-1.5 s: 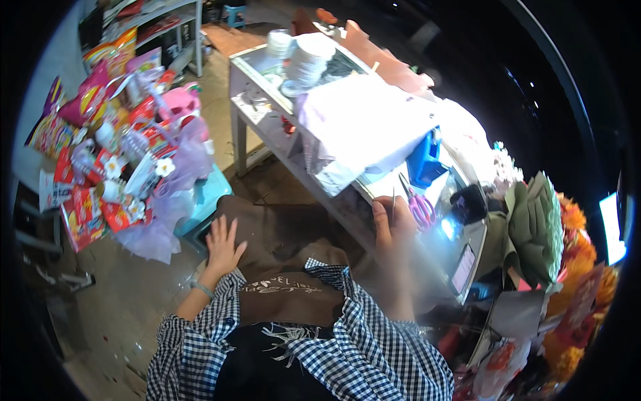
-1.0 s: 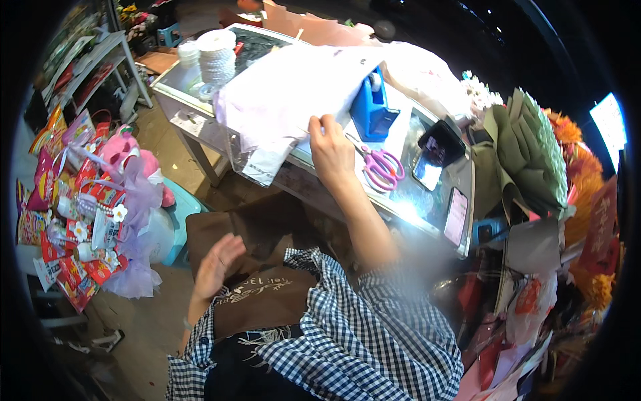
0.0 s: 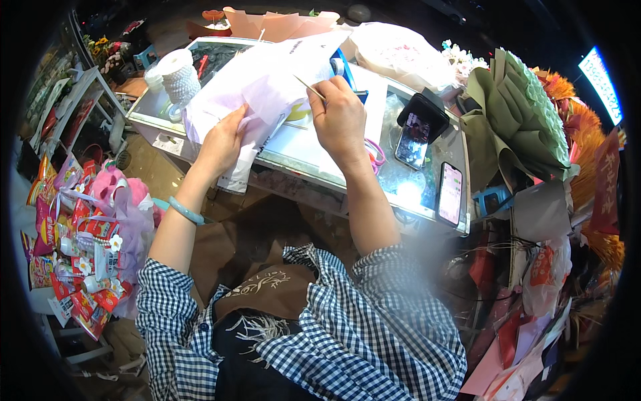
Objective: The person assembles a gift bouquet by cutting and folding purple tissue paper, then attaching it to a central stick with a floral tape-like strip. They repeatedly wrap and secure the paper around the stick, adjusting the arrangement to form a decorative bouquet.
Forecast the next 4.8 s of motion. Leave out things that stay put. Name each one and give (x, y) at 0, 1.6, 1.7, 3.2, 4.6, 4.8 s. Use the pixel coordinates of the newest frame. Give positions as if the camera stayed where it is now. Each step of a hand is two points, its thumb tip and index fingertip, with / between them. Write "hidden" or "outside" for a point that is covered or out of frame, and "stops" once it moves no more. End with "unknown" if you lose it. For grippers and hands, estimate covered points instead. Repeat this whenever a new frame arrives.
thin wooden skewer: (319, 95) (187, 235) (189, 242) (73, 212) (89, 220) (87, 225)
small purple tissue sheet: (265, 105) (105, 240) (105, 245) hidden hidden hidden
left hand: (243, 124)/(247, 107) (78, 248)/(77, 239) (77, 254)/(75, 246) (102, 318)/(94, 306) (126, 272)/(120, 272) (122, 274)/(116, 273)
right hand: (309, 94)/(314, 95) (208, 243)/(208, 243) (210, 251)/(210, 252) (77, 230)/(83, 229) (83, 222)/(88, 219) (82, 228)/(88, 225)

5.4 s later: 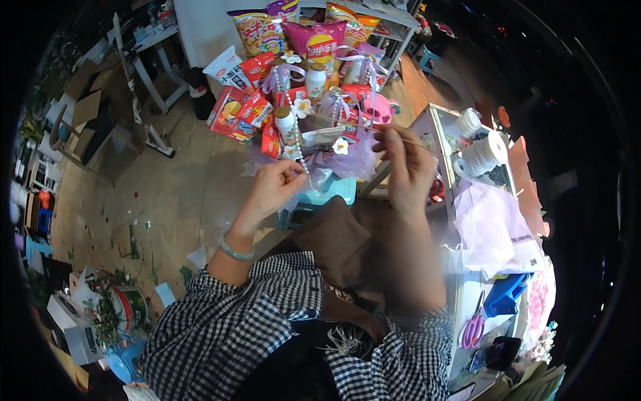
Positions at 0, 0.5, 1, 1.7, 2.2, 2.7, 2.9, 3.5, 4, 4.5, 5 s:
thin wooden skewer: (386, 133) (457, 234) (485, 291) (464, 286) (468, 276) (471, 270) (470, 266) (483, 246) (506, 243) (508, 234) (491, 178)
plastic pack of purple tissue paper: (493, 229) (493, 229) (493, 229) (500, 246) (505, 249) (511, 248) (510, 243) (497, 235) stops
small purple tissue sheet: hidden hidden hidden (479, 237) (492, 242) (472, 255) (467, 250) (489, 221) (476, 223) (476, 197) (468, 182)
left hand: (305, 178)/(301, 174) (344, 215)/(340, 213) (444, 244)/(445, 239) (468, 235)/(464, 239) (476, 234)/(475, 238) (493, 241)/(483, 245) (488, 224)/(478, 238) (498, 215)/(476, 229) (473, 200)/(474, 201) (488, 173)/(484, 185) (466, 169)/(475, 168)
right hand: (393, 135)/(382, 130) (512, 307)/(504, 304) (473, 279)/(491, 266) (459, 263)/(463, 266) (471, 252)/(468, 254) (468, 259)/(474, 263) (472, 259)/(475, 267) (476, 245)/(485, 240) (499, 242)/(499, 244) (500, 224)/(496, 225) (486, 184)/(479, 189)

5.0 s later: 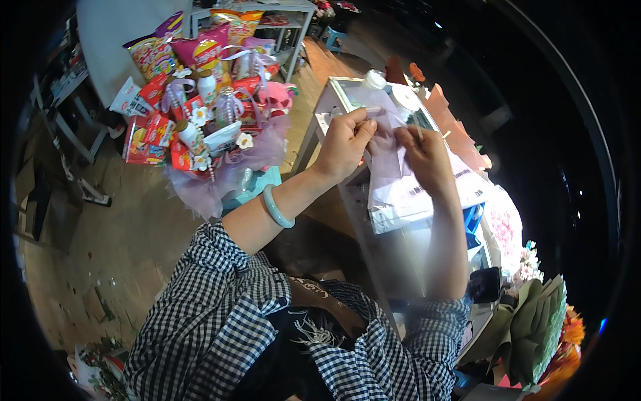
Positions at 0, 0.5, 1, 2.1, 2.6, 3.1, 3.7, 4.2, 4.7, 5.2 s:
thin wooden skewer: (399, 123) (344, 70) (220, 32) outside (225, 42) (238, 35) (259, 24) (222, 32) (177, 48) (124, 76)
small purple tissue sheet: (379, 135) (198, 204) (161, 169) (163, 172) (167, 166) (170, 164) (125, 183) (149, 196) (167, 121) (156, 124)
small purple tissue sheet: (393, 145) (337, 55) (188, 74) (181, 83) (205, 85) hidden hidden hidden hidden hidden
left hand: (373, 124)/(383, 121) (166, 175)/(177, 168) (180, 76)/(180, 68) (198, 91)/(197, 80) (195, 97)/(192, 85) (200, 97)/(195, 79) (130, 165)/(133, 137) (154, 194)/(154, 181) (122, 105)/(126, 94) (124, 90)/(129, 87)
right hand: (398, 131)/(394, 139) outside (179, 1)/(178, 9) outside (229, 4)/(224, 33) (198, 52)/(214, 64) outside/(268, 16) (184, 204)/(185, 167) (140, 29)/(148, 21) (116, 19)/(142, 59)

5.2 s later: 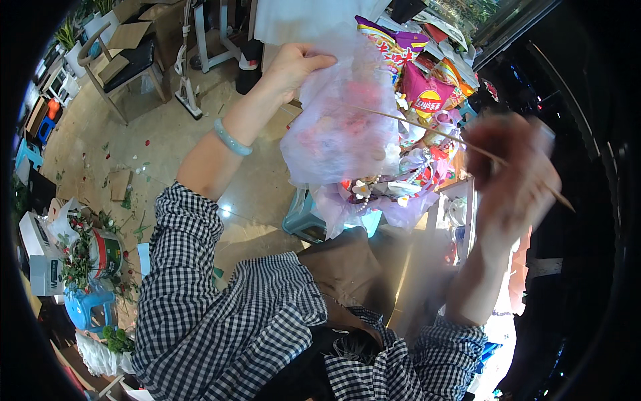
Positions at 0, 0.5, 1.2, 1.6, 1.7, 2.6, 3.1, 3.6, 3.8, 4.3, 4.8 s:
thin wooden skewer: (466, 143) hidden hidden (475, 297) (469, 330) hidden hidden hidden hidden (480, 341) (485, 346)
plastic pack of purple tissue paper: (496, 306) (496, 306) (496, 306) (496, 306) (496, 306) (496, 306) (496, 306) (490, 322) (495, 333) (490, 324) (490, 333)
small purple tissue sheet: (340, 120) (362, 112) hidden hidden hidden hidden hidden hidden hidden hidden hidden
snack bouquet: (386, 130) (386, 130) (386, 130) (398, 142) (402, 143) (397, 134) (409, 165) stops
left hand: (332, 62)/(334, 60) (319, 78)/(323, 81) (275, 143)/(292, 139) (323, 211)/(331, 207) (326, 195)/(335, 194) (332, 158)/(331, 145) (408, 291)/(401, 275) (444, 286)/(442, 291) (440, 274)/(442, 279) (444, 272)/(446, 275) (448, 294)/(456, 275)
right hand: (538, 130)/(474, 134) (375, 64)/(386, 91) (392, 130)/(396, 145) (512, 341)/(488, 332) (497, 366)/(476, 356) (430, 392)/(419, 383) outside (480, 369)/(480, 368) (481, 324)/(483, 322) (474, 321)/(476, 318) (486, 324)/(488, 322)

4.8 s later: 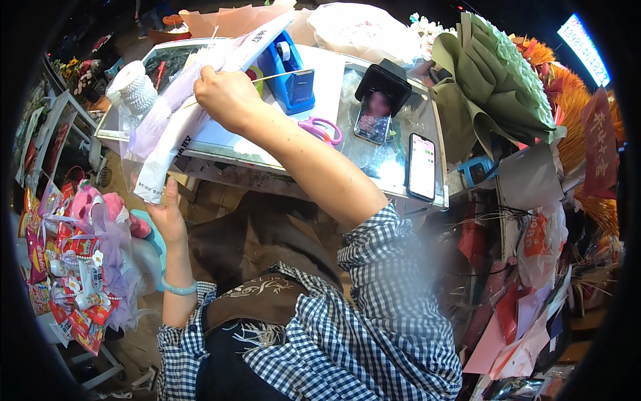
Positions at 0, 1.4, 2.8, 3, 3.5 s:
thin wooden skewer: (260, 79) (274, 62) hidden hidden (422, 5)
plastic pack of purple tissue paper: (195, 105) (199, 102) (181, 114) (193, 116) (167, 85)
large purple tissue sheet: hidden hidden (211, 42) (210, 30) (274, 29)
left hand: (167, 181)/(152, 169) (182, 172)/(179, 163) (163, 151)/(169, 140) (166, 142)/(177, 137) (131, 112)/(140, 107)
right hand: (213, 96)/(213, 93) (219, 76)/(215, 71) outside outside unknown

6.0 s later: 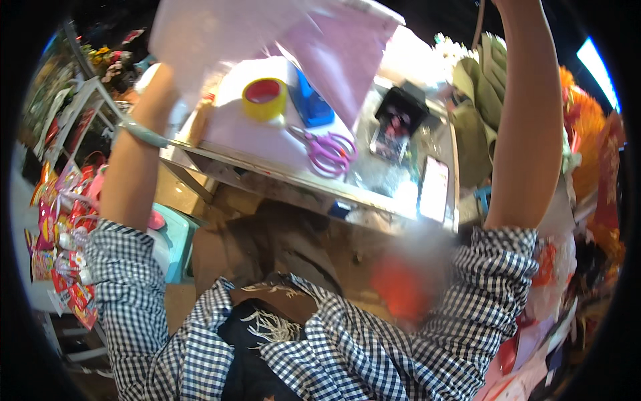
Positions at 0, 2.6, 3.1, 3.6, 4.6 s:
thin wooden skewer: (480, 22) hidden hidden hidden (327, 255)
plastic pack of purple tissue paper: (205, 40) (216, 31) (219, 158) stops
large purple tissue sheet: (335, 55) hidden hidden (282, 134) (255, 183)
left hand: (228, 24)/(225, 2) (231, 53)/(232, 42) (293, 103)/(280, 50) (191, 62)/(211, 60) (192, 167)/(201, 159)

